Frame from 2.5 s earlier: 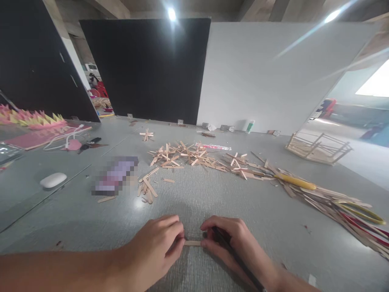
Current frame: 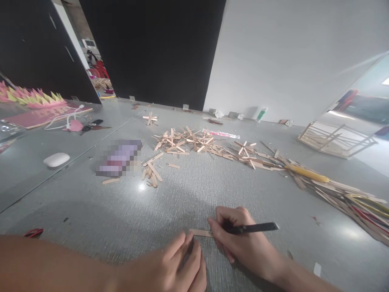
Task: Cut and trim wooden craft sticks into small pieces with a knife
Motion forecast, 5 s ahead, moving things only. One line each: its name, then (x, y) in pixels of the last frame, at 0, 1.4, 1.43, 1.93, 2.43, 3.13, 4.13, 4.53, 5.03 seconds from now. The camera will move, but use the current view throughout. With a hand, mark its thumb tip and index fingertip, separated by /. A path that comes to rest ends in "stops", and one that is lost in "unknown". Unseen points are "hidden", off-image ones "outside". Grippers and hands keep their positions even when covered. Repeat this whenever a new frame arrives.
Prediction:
wooden craft stick: (204, 234) (207, 234) (207, 234) (211, 233) (208, 233) (205, 232) (206, 231) stops
black pen: (251, 229) (249, 228) (249, 228) (274, 205) (258, 222) (250, 227) (249, 228) (249, 226) (250, 224)
left hand: (193, 265)/(201, 261) (200, 270)/(204, 249) (201, 270)/(203, 249) (202, 287)/(203, 260) (200, 287)/(205, 266) (206, 288)/(205, 250) (206, 287)/(205, 248) (205, 286)/(205, 249) (203, 284)/(205, 249)
right hand: (205, 222)/(226, 239) (206, 220)/(229, 240) (206, 221)/(228, 240) (224, 192)/(240, 218) (210, 214)/(230, 232) (202, 224)/(223, 237) (207, 220)/(229, 237) (208, 220)/(231, 236) (209, 219)/(232, 235)

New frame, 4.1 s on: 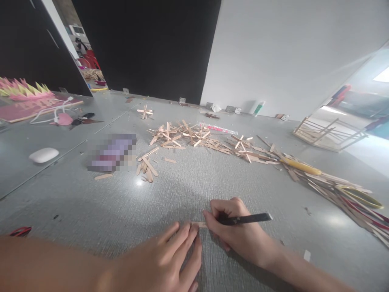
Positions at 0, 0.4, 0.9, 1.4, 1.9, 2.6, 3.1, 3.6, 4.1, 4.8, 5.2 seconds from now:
wooden craft stick: (202, 225) (202, 225) (204, 225) (204, 225) (205, 226) (210, 237) stops
black pen: (244, 220) (244, 218) (245, 217) (245, 216) (245, 212) (255, 223) (259, 229) (254, 229) stops
left hand: (201, 278)/(200, 241) (200, 277)/(201, 242) (199, 275)/(200, 242) (200, 275)/(201, 242) (200, 277)/(201, 242) (201, 287)/(207, 275) (198, 289)/(213, 246) (194, 283)/(217, 247) (194, 283)/(217, 248) (195, 281)/(217, 247) (185, 281)/(216, 248)
right hand: (202, 213)/(224, 229) (204, 213)/(226, 228) (205, 212)/(227, 228) (206, 212)/(227, 229) (208, 213)/(226, 228) (207, 211)/(216, 221) (208, 221)/(230, 238) (207, 220)/(227, 237) (207, 218)/(225, 235) (207, 218)/(227, 235) (207, 219)/(229, 235)

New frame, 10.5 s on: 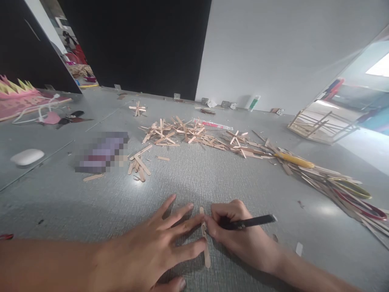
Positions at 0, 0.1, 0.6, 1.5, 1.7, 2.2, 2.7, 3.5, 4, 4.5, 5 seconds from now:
wooden craft stick: (205, 235) (204, 235) (205, 235) (205, 235) (205, 235) (205, 235) (205, 236) (195, 231) (190, 208) (189, 217) (187, 218)
black pen: (244, 222) (244, 222) (243, 222) (245, 221) (244, 221) (243, 220) (255, 224) (234, 184) stops
yellow utility knife: (294, 159) (294, 159) (294, 159) (294, 159) (294, 159) (294, 159) (294, 159) hidden hidden (283, 165) (287, 165)
left hand: (181, 288)/(211, 247) (179, 286)/(211, 246) (182, 291)/(211, 247) (181, 287)/(212, 247) (180, 287)/(211, 247) (182, 287)/(212, 247) (181, 287)/(211, 248) (181, 248)/(204, 241) (168, 227)/(191, 230) (165, 209)/(188, 214) (163, 239)/(191, 209)
right hand: (206, 218)/(228, 233) (206, 218)/(229, 233) (204, 218)/(229, 231) (205, 217)/(226, 231) (205, 218)/(229, 231) (204, 218)/(229, 231) (205, 212)/(220, 225) (283, 151)/(272, 151) unknown

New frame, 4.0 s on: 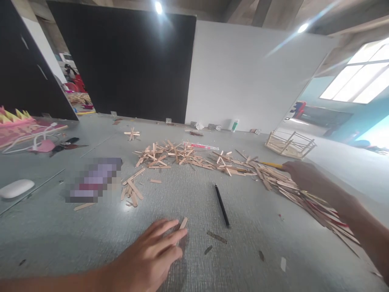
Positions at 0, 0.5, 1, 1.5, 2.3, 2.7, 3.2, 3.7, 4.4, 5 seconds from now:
wooden craft stick: (181, 230) (180, 241) (177, 241) (186, 243) (192, 240) (194, 242) (193, 243) (195, 244) (192, 245) (193, 246)
yellow utility knife: hidden (255, 183) (255, 183) (256, 184) (233, 220) (232, 233) (231, 240) (230, 245) (227, 252) (228, 261)
left hand: (159, 254)/(182, 255) (157, 234)/(179, 237) (154, 267)/(181, 231) (170, 275)/(195, 253) outside/(202, 255) outside/(202, 254) outside/(201, 253) outside/(202, 253) outside/(206, 255) outside/(207, 255)

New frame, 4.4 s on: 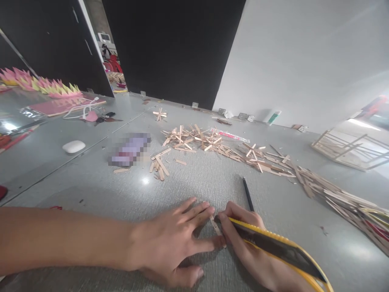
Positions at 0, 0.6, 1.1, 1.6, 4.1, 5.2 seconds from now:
yellow utility knife: (275, 247) (273, 255) (276, 247) hidden (281, 255) (278, 250)
right hand: (225, 216)/(224, 223) (221, 217)/(232, 238) (222, 212)/(233, 235) unknown

